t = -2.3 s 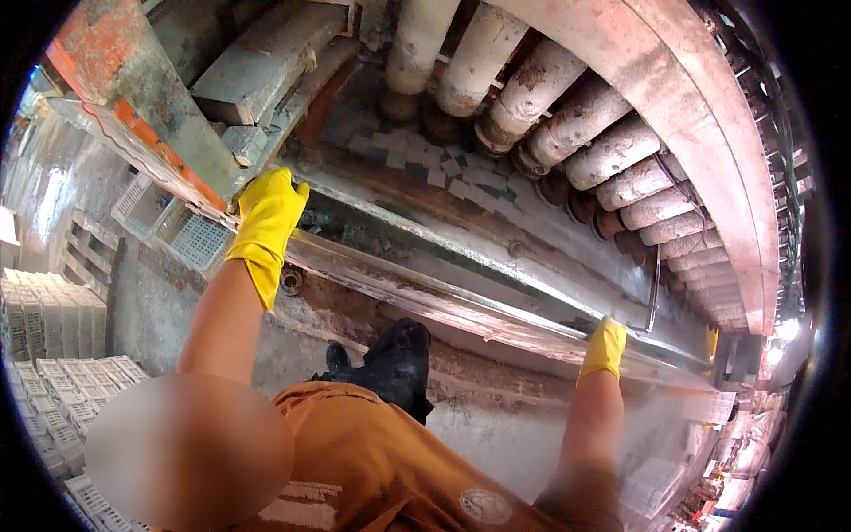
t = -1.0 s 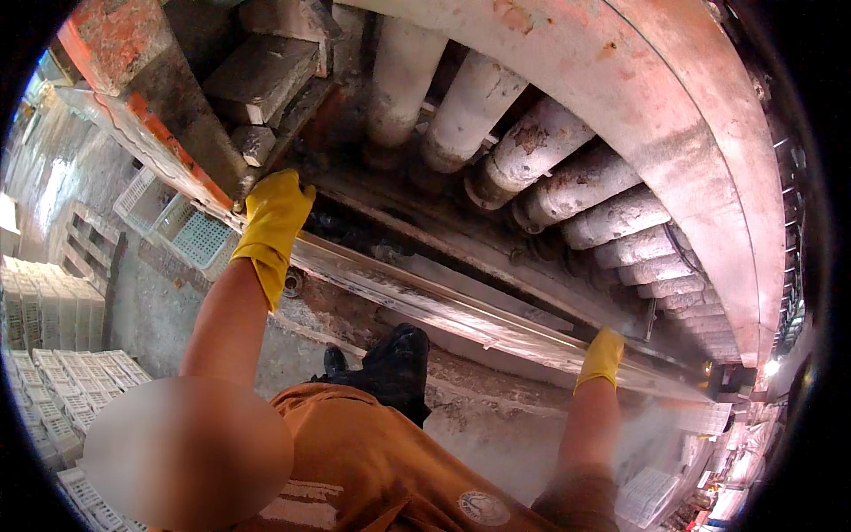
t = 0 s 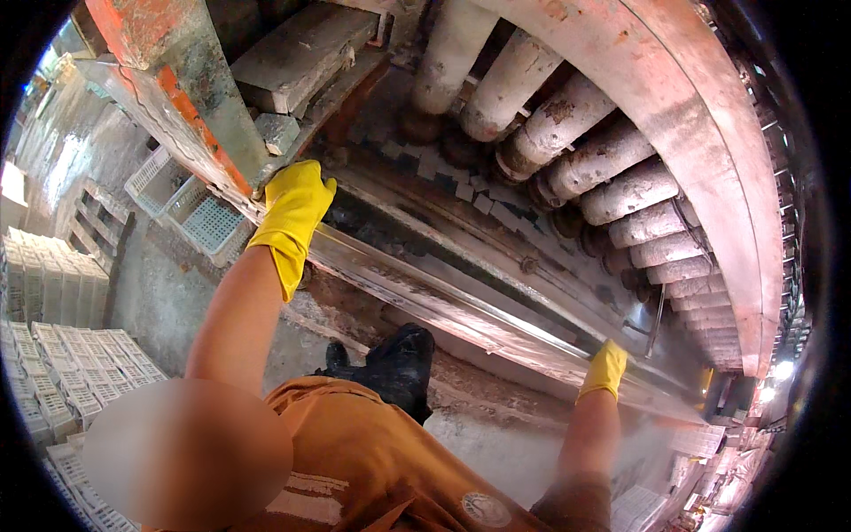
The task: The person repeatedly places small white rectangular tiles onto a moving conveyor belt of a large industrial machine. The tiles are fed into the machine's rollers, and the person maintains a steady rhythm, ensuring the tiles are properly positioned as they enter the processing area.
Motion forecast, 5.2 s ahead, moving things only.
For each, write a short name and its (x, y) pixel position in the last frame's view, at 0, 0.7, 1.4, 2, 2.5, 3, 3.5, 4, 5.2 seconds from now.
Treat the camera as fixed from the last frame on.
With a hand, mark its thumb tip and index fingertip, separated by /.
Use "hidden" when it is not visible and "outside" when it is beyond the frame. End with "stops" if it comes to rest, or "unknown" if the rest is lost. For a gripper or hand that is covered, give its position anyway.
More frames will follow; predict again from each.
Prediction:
left hand: (331, 181)/(311, 171) (329, 182)/(310, 173) (330, 181)/(311, 174) (317, 178)/(301, 171) (307, 178)/(291, 171) (320, 179)/(302, 173) (325, 174)/(306, 166) (324, 180)/(306, 172) (327, 181)/(308, 171)
right hand: (607, 340)/(605, 345) (611, 343)/(600, 347) (608, 345)/(599, 352) (599, 342)/(598, 352) (590, 332)/(590, 342) (606, 332)/(601, 340) (613, 329)/(609, 337) (607, 336)/(605, 344) (609, 338)/(607, 346)

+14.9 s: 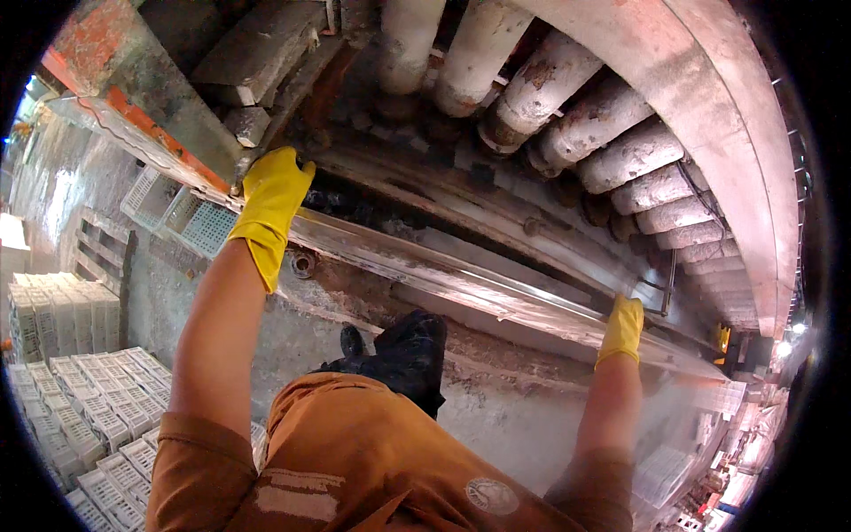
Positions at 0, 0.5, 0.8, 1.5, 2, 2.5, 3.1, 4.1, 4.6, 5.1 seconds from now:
left hand: (308, 165)/(289, 159) (305, 158)/(286, 157) (307, 142)/(289, 142) (288, 150)/(270, 147) (293, 155)/(275, 152) (297, 164)/(278, 162) (296, 163)/(279, 158) (289, 164)/(275, 156) stops
right hand: (622, 291)/(619, 301) (621, 283)/(620, 289) (617, 278)/(619, 288) (618, 276)/(617, 287) (619, 287)/(615, 299) (609, 304)/(607, 314) (603, 308)/(606, 308) (598, 303)/(604, 309) stops

